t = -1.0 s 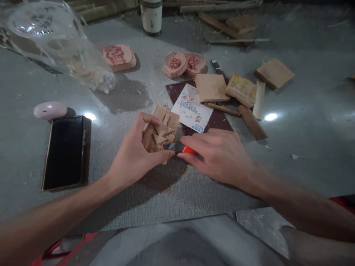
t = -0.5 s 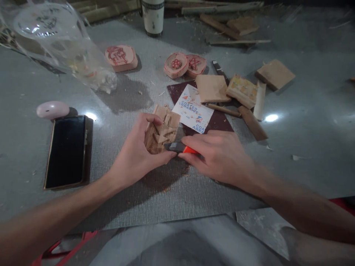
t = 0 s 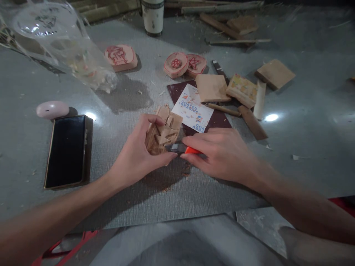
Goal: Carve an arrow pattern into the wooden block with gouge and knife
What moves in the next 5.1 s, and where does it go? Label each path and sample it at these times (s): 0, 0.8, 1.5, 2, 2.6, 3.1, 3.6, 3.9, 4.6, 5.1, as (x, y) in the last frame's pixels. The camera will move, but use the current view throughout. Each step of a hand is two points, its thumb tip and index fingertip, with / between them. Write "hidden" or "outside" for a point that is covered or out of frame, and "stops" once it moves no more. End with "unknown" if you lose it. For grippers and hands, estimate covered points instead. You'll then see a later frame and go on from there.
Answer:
left hand: (174, 153)/(162, 129) (172, 152)/(160, 130) (173, 151)/(162, 129) (173, 150)/(161, 131) (167, 144)/(160, 128) (158, 144)/(158, 127) stops
right hand: (182, 152)/(189, 151) (179, 154)/(187, 149) (183, 152)/(190, 151) (183, 152)/(190, 150) (181, 150)/(186, 145) stops

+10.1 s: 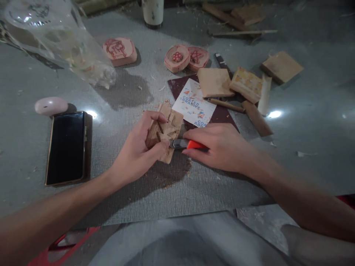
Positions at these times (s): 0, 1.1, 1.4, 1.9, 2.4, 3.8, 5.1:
orange-handled utility knife: (190, 144) (191, 144) (191, 143) (191, 144) (192, 143) (194, 137) (199, 131)
left hand: (164, 141)/(165, 126) (165, 142)/(162, 125) (170, 145)/(163, 123) (169, 146)/(163, 124) (169, 142)/(162, 123) (170, 142)/(159, 125) (156, 133)/(155, 124)
right hand: (182, 149)/(186, 146) (182, 149)/(186, 144) (183, 148)/(187, 144) (184, 147)/(189, 145) (185, 145)/(189, 140) (186, 140)/(188, 137) (190, 137)/(193, 133)

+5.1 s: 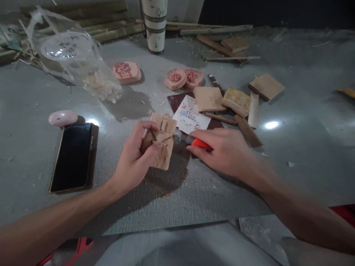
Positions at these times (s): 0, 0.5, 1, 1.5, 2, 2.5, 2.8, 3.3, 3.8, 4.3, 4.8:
orange-handled utility knife: (195, 142) (193, 150) (193, 150) (195, 144) (195, 143) (201, 136) (192, 149) stops
right hand: (187, 147)/(190, 144) (185, 152)/(188, 150) (185, 152)/(188, 149) (186, 148)/(194, 150) (187, 146)/(195, 149) (191, 139)/(201, 146) (182, 152)/(188, 151) (184, 149)/(191, 151) (183, 152)/(189, 150) (183, 151)/(189, 149) (184, 151)/(188, 148)

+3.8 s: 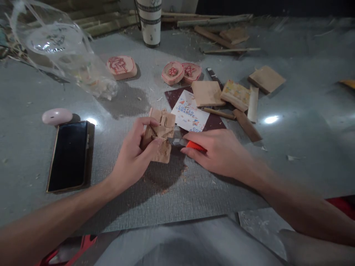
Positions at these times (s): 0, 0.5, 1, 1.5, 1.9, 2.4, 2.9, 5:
orange-handled utility knife: (191, 145) (190, 144) (189, 144) (189, 145) (190, 144) (193, 139) (208, 120) (189, 150)
left hand: (158, 138)/(156, 129) (158, 140)/(158, 131) (157, 141)/(157, 132) (157, 141)/(157, 133) (157, 140)/(156, 132) (155, 138)/(153, 130) (151, 136)/(148, 128) unknown
right hand: (182, 148)/(188, 146) (182, 148)/(187, 145) (182, 148)/(186, 144) (181, 146)/(185, 144) (183, 147)/(186, 145) (184, 142)/(190, 141) (199, 124)/(203, 129) (179, 154)/(191, 155)

